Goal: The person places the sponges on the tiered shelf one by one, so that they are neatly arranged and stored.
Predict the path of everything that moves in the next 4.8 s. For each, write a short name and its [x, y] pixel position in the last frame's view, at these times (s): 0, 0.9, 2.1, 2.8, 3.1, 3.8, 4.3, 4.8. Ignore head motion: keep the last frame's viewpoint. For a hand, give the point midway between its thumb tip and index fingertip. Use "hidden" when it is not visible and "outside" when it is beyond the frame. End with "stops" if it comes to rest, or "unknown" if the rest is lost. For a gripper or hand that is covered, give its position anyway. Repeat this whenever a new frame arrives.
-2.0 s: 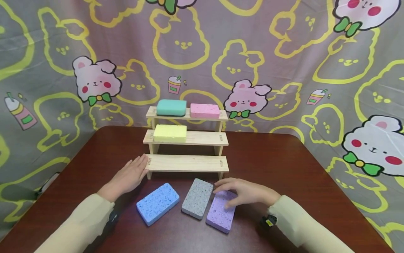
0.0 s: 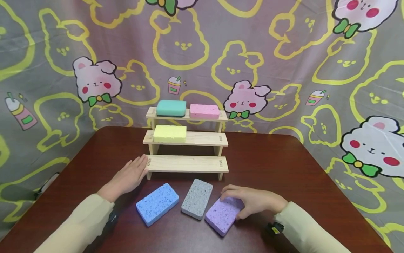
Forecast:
purple sponge: [225, 214] [226, 191] [211, 148] [205, 135] stops
right hand: [229, 211] [228, 189] [214, 151] [207, 136] stops

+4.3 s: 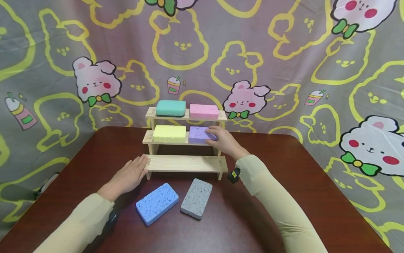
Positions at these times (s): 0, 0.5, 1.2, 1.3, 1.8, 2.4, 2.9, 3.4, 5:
right hand: [205, 136] [206, 135] [212, 134] [212, 135] [212, 147] [208, 164] [204, 183] [201, 195] [207, 201]

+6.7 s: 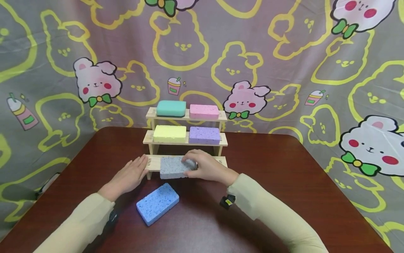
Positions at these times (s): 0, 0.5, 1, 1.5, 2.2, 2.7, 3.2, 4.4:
gray sponge: [178, 167] [172, 160] [167, 160] stops
right hand: [183, 168] [176, 162] [171, 162] [169, 162] [169, 163] [170, 163] [172, 166] [164, 205]

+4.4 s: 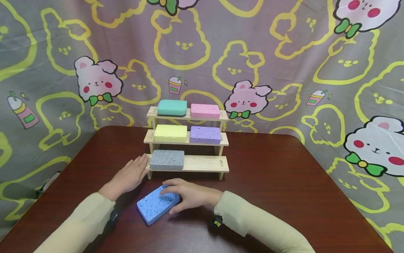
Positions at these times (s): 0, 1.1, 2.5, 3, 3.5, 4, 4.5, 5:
blue sponge: [158, 203] [159, 205] [180, 197] [190, 182] [199, 166] [206, 161] stops
right hand: [164, 205] [165, 205] [187, 199] [197, 185] [205, 170] [210, 166] stops

